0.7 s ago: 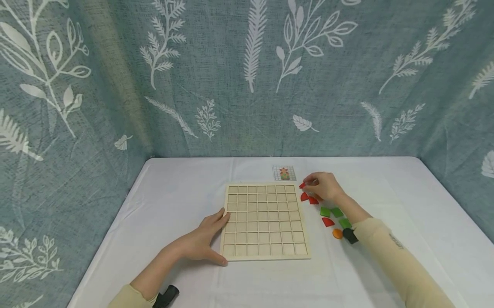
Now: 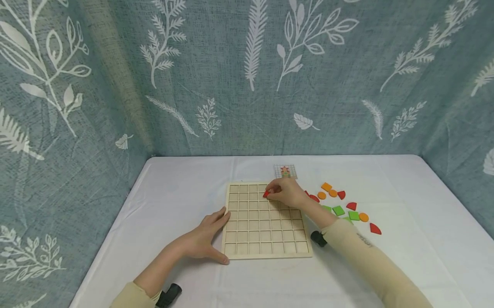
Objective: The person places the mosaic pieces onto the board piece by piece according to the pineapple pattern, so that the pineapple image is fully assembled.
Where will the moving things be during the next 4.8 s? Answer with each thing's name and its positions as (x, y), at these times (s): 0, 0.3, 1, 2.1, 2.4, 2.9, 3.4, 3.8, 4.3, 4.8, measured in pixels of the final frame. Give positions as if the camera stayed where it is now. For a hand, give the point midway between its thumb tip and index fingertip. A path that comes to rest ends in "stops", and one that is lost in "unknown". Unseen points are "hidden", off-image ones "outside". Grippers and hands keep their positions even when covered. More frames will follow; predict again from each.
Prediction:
orange square piece: (326, 187) (326, 187) (326, 187) (326, 187) (326, 187) (314, 184) (283, 191) (266, 203) stops
right hand: (257, 192) (254, 194) (254, 194) (318, 186) (316, 188) (304, 185) (275, 191) (259, 201) (256, 203) (264, 198)

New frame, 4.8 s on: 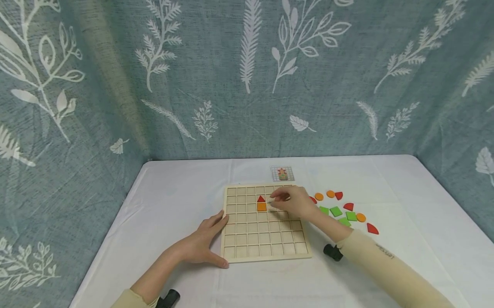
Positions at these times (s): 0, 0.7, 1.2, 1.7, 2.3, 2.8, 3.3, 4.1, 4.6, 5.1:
red quarter-circle piece: (339, 195) (339, 195) (338, 195) (335, 191) (299, 192) (273, 200) (271, 206) stops
right hand: (261, 200) (325, 192) (328, 195) (324, 192) (288, 193) (264, 201) (263, 206) (263, 202) (284, 193) (305, 194)

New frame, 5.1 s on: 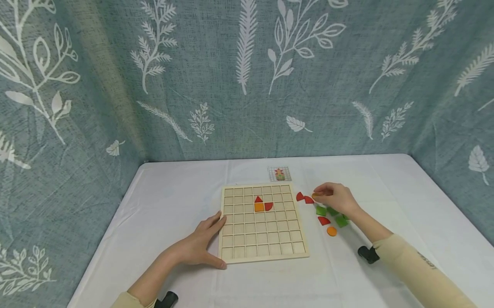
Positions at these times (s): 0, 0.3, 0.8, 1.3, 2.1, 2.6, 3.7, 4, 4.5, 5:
red quarter-circle piece: (299, 197) (299, 197) (300, 196) (298, 194) (300, 199) (300, 198) (279, 193) (264, 197) (254, 204) (251, 207)
right hand: (302, 194) (299, 198) (290, 198) (291, 196) (289, 199) (291, 199) (271, 194) (257, 198) (245, 203) (242, 206)

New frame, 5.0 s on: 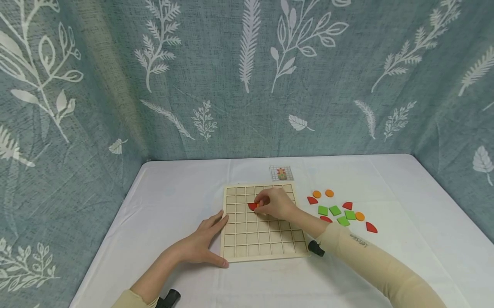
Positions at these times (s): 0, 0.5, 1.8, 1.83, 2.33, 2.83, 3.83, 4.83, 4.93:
orange circle piece: (329, 193) (329, 193) (329, 193) (329, 193) (329, 193) (330, 193) (328, 194) (278, 204) (272, 206)
right hand: (244, 205) (245, 205) (302, 189) (303, 188) (316, 188) (316, 191) (314, 191) (267, 203) (262, 205)

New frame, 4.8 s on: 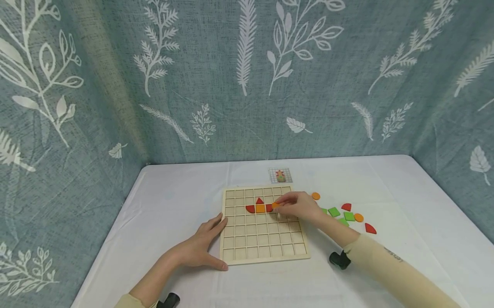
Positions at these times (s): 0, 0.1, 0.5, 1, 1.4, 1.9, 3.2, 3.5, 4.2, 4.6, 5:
orange circle piece: (276, 205) (271, 208) (262, 216) stops
red quarter-circle piece: (311, 202) (311, 202) (311, 202) (311, 202) (311, 202) (311, 202) (284, 203) (275, 210) (270, 217) stops
right hand: (266, 205) (261, 207) (252, 215) (253, 213) (282, 199) (299, 201) (274, 204) (264, 211) (262, 217) (262, 216) (280, 200)

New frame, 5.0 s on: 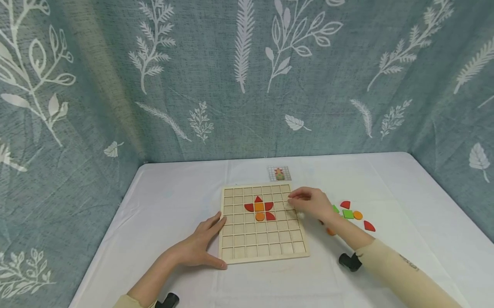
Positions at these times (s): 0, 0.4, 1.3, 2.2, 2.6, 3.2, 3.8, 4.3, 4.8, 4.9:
red quarter-circle piece: (346, 204) (344, 204) (341, 202) (332, 197) (307, 200) (263, 215) (252, 219) stops
right hand: (278, 198) (309, 196) (329, 199) (322, 199) (298, 202) (257, 215) (246, 219) (241, 219) stops

